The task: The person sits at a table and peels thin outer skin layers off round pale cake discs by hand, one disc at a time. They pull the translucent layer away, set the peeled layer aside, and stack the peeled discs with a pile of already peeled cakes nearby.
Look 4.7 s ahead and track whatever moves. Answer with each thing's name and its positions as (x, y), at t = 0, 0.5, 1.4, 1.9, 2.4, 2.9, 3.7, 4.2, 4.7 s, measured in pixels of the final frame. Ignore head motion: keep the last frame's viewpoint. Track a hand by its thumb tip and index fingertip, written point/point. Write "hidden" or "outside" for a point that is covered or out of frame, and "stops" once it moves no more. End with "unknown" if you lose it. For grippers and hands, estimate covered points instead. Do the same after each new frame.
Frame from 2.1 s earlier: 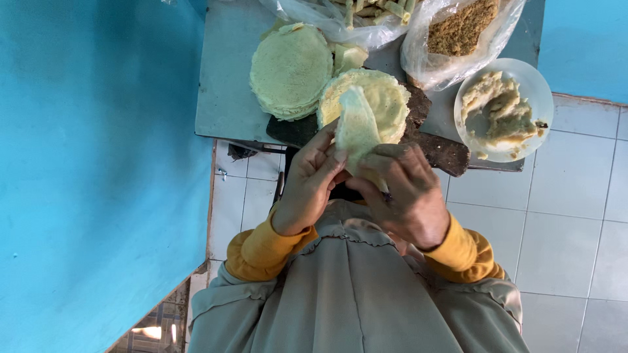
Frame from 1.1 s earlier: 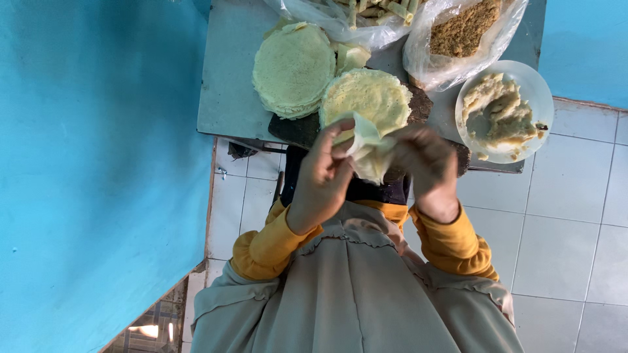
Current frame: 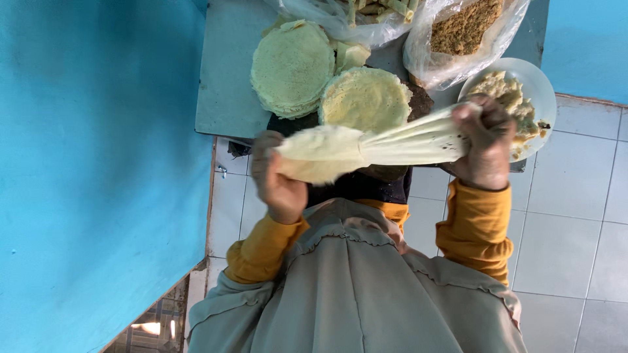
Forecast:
thin pale round wrapper: (417, 140) (393, 162) (363, 113) (361, 116) (357, 117) (367, 103) stops
thin pale round wrapper: (319, 154) (338, 175) (330, 177) (325, 177) (328, 178) (385, 152) (330, 145) (349, 147) (346, 150)
left hand: (272, 153)/(278, 147) (336, 163)/(344, 155) (329, 107)/(322, 100) (335, 149)/(339, 129) (335, 150)/(341, 139) (350, 168)/(357, 150) (340, 167)/(343, 159) (329, 152)/(333, 148) (342, 158)/(347, 150)
right hand: (456, 111)/(457, 114) (424, 135)/(422, 124) (393, 104)/(397, 80) (355, 89)/(348, 73) (350, 90)/(344, 77) (406, 138)/(403, 129) (361, 177)/(376, 156) (379, 147)/(379, 138) (354, 170)/(363, 147)

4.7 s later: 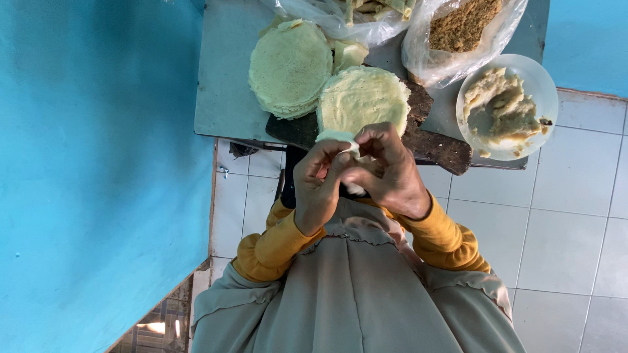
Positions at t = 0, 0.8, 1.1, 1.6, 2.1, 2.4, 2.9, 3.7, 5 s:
thin pale round wrapper: (345, 149) (353, 162) (356, 158) (361, 145) (370, 131) (368, 144) (383, 139) (428, 133) (364, 111)
thin pale round wrapper: hidden hidden hidden hidden (343, 148) (338, 160) (344, 147) (307, 163) (310, 137)
left hand: (342, 157)/(346, 150) (333, 149)/(334, 144) (335, 155)/(335, 149) (329, 144)/(331, 145) (336, 153)/(334, 142) (330, 141)/(333, 145) (334, 149)/(335, 144) (307, 151)/(314, 135) (330, 125)/(318, 107)
right hand: (354, 169)/(362, 146) (374, 145)/(377, 135) (369, 144)/(372, 138) (385, 140)/(387, 127) (386, 137)/(392, 129) (394, 135)/(399, 122) (392, 128)/(391, 131) (438, 117)/(439, 112) (392, 118)/(410, 79)

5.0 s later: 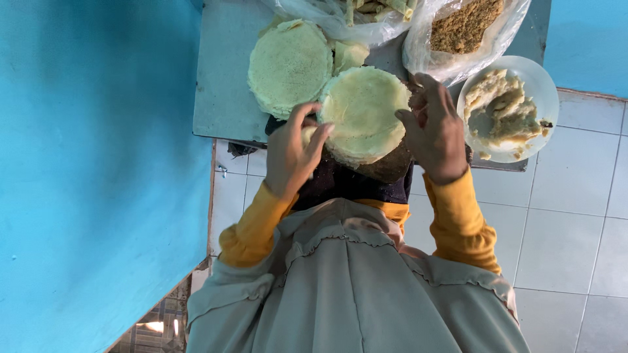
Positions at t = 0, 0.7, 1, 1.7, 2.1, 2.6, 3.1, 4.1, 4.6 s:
thin pale round wrapper: (364, 112) (364, 89) hidden hidden hidden hidden hidden hidden hidden
thin pale round wrapper: (309, 137) (368, 157) (373, 130) (368, 106) (366, 104) (367, 108) (376, 85) stops
stack of pale round wrappers: (290, 68) (290, 68) (290, 68) (290, 68) (290, 68) (290, 68) (294, 70) (346, 90) (350, 103)
left hand: (330, 125)/(317, 107) (341, 147)/(345, 132) (343, 113)/(335, 120) (337, 140)/(333, 133) (373, 153)/(365, 109) (346, 133)/(330, 89) (289, 65)/(257, 58) (277, 104)/(312, 79) (317, 119)/(325, 126)
right hand: (392, 118)/(410, 79) (406, 144)/(405, 132) (420, 109)/(417, 102) (392, 138)/(390, 130) (384, 133)/(384, 101) (391, 121)/(403, 85) (387, 122)/(401, 85) (378, 87)/(385, 52) (391, 131)/(398, 104)

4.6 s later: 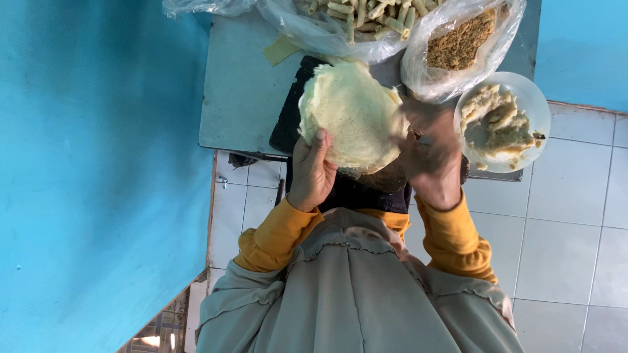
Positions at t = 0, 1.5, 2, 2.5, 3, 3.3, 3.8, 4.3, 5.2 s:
stack of pale round wrappers: (351, 116) (356, 148) (353, 153) (239, 145) (232, 145) (245, 144) (299, 135) (354, 134) (348, 136)
thin pale round wrapper: hidden (388, 144) (412, 143) (482, 117) (361, 123) (361, 125) (388, 116) stops
left hand: (318, 131)/(326, 138) (346, 149)/(351, 153) (331, 154)/(339, 160) (205, 169)/(209, 143) (194, 163)/(201, 136) (208, 160)/(215, 134) (275, 162)/(277, 141) (325, 164)/(340, 149) (348, 169)/(350, 154)
right hand: (390, 142)/(397, 117) (398, 136)/(407, 129) (410, 127)/(409, 126) (484, 108)/(484, 92) (387, 117)/(383, 102) (382, 125)/(386, 97) (366, 154)/(375, 137) (358, 172)/(361, 161) (365, 163)/(379, 142)

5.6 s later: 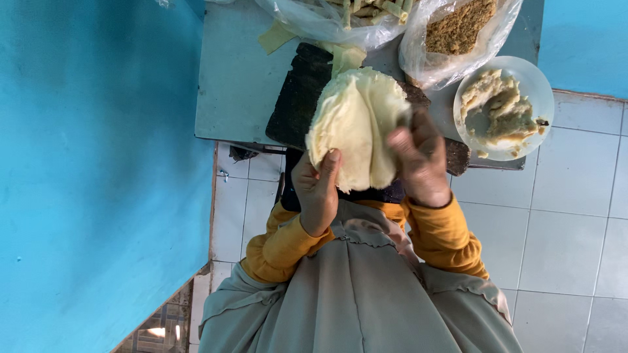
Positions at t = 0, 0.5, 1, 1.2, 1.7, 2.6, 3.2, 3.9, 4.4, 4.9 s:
stack of pale round wrappers: (341, 134) (207, 144) (223, 140) (234, 137) (241, 139) (252, 139) (251, 138) (341, 117) (352, 121) (352, 126)
thin pale round wrapper: (385, 127) (472, 113) (354, 111) (355, 112) (357, 113) (358, 113) (387, 95) stops
left hand: (330, 158)/(335, 156) (194, 174)/(189, 148) (198, 165)/(202, 144) (206, 162)/(211, 146) (213, 160)/(214, 144) (224, 160)/(228, 144) (227, 158)/(230, 142) (321, 152)/(335, 159) (338, 162)/(350, 164) (337, 166)/(352, 144)
right hand: (398, 132)/(397, 122) (479, 97)/(476, 85) (385, 105)/(384, 94) (387, 111)/(390, 93) (390, 108)/(401, 99) (392, 110)/(401, 107) (385, 114)/(407, 82) (342, 167)/(355, 155) (357, 159)/(370, 144) (368, 150)/(375, 143)

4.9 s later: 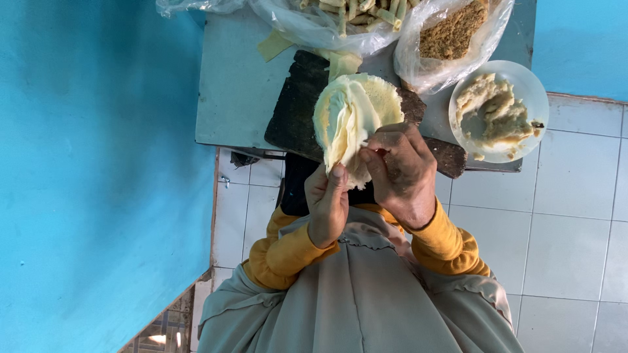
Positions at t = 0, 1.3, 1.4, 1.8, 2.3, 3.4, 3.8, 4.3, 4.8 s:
stack of pale round wrappers: (348, 129) (348, 147) (345, 144) (340, 157) (329, 157) (256, 111) stops
thin bunch of pale wrappers: hidden hidden (365, 131) (369, 126) (391, 130) (433, 110) (381, 134) (364, 142) (430, 134)
left hand: (335, 170)/(349, 148) (344, 182)/(340, 132) (352, 165)/(348, 133) (346, 159)/(347, 136) (312, 151)/(321, 152) (242, 99)/(211, 86) (365, 131)/(354, 89) (350, 118)/(350, 110) (407, 132)/(406, 122)
right hand: (365, 154)/(372, 146) (367, 158)/(376, 125) (363, 161)/(370, 136) (362, 166)/(374, 145) (409, 112)/(414, 110) (466, 85)/(443, 75) (434, 106)/(391, 101) (406, 154)/(400, 136) (438, 139)/(438, 130)

